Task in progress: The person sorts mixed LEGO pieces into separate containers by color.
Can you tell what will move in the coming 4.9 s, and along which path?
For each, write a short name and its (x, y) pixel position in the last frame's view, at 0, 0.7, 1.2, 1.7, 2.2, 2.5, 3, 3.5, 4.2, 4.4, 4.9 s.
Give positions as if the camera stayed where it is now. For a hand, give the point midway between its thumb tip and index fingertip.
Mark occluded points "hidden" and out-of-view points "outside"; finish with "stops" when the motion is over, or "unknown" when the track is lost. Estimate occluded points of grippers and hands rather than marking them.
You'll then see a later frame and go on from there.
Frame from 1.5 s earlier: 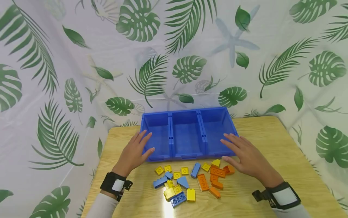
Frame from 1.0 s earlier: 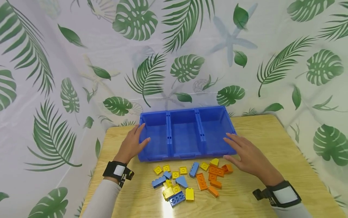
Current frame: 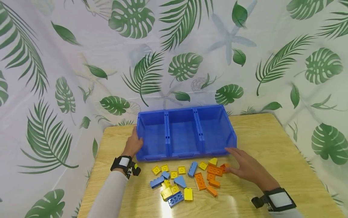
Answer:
chunky orange LEGO piece: (225, 168) (226, 169) (225, 168) (229, 168) (206, 151) (182, 141) (154, 136) hidden hidden hidden hidden
right hand: (227, 155) (226, 162) (225, 163) (228, 163) (207, 148) (185, 140) (160, 136) (156, 141) (159, 145) stops

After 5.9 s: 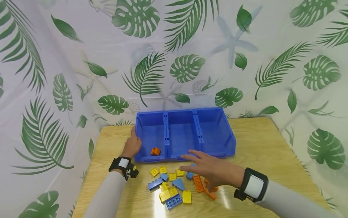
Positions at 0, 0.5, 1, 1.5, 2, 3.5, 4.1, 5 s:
right hand: (196, 174) (209, 181) (212, 182) (212, 169) (181, 140) (153, 146) (153, 146) (183, 161)

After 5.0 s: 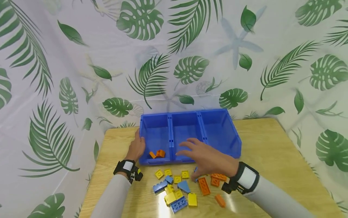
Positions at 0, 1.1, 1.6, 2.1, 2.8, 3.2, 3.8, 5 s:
narrow orange LEGO brick: (220, 200) hidden hidden (198, 169) (152, 132) hidden hidden (155, 151)
right hand: (188, 163) (211, 191) (215, 190) (198, 166) (157, 131) (156, 135) (157, 146) (168, 152)

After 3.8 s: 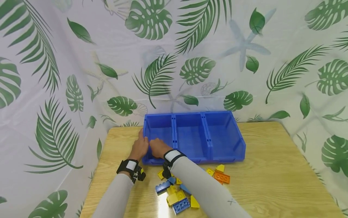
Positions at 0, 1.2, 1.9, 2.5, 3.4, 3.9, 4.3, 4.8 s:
yellow LEGO block: (195, 202) (195, 202) (195, 202) (195, 209) (197, 188) (191, 139) (185, 138) (187, 148)
right hand: (160, 146) (171, 153) (196, 200) (196, 202) (203, 181) (196, 138) (190, 137) (193, 143)

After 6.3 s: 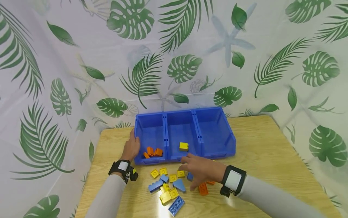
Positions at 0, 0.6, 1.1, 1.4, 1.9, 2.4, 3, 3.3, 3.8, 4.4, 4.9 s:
narrow light blue LEGO brick: (190, 176) (190, 178) (195, 178) (202, 170) (215, 137) (209, 136) (209, 143) (211, 142) (214, 141) stops
right hand: (189, 175) (192, 175) (197, 173) (205, 167) (214, 138) (210, 136) (210, 142) (209, 138) (211, 155) (211, 162) (213, 165)

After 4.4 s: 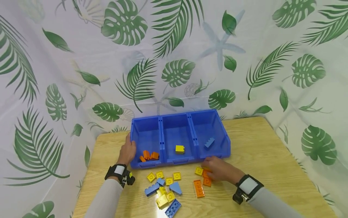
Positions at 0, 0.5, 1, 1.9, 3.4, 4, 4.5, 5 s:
sloped yellow LEGO piece: hidden hidden hidden (173, 148) (176, 156) stops
right hand: (207, 164) (209, 167) (203, 158) (177, 147) (184, 159) (198, 172) (200, 171) (202, 172)

